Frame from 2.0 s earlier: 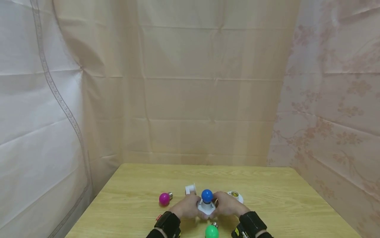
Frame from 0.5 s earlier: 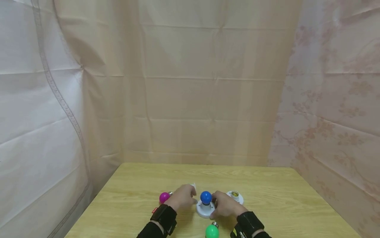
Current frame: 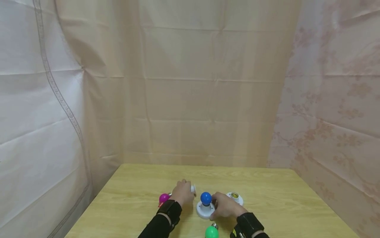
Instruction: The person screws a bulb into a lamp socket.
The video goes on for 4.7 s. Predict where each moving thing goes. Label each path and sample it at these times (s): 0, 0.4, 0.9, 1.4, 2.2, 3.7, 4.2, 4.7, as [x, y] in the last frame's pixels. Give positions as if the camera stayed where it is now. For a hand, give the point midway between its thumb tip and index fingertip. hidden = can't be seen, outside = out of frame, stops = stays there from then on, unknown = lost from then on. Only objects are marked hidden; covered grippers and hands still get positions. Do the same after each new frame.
white plug-in lamp socket: [192, 189] [193, 189] [193, 191] [191, 192] [195, 184] [200, 191] [197, 192] [195, 191]
left hand: [194, 192] [193, 194] [193, 195] [193, 198] [198, 187] [206, 193] [202, 194] [201, 193]
right hand: [210, 210] [210, 210] [210, 211] [214, 207] [212, 191] [207, 196] [211, 214] [206, 237]

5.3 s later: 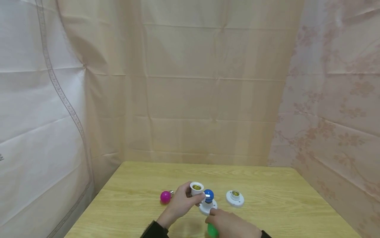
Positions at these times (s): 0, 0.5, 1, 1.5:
white plug-in lamp socket: [197, 190] [198, 194] [202, 197] [203, 198]
green light bulb: [212, 230] [220, 205] [219, 188] [211, 188]
left hand: [203, 192] [205, 196] [208, 200] [212, 200]
right hand: [207, 235] [215, 206] [216, 186] [209, 185]

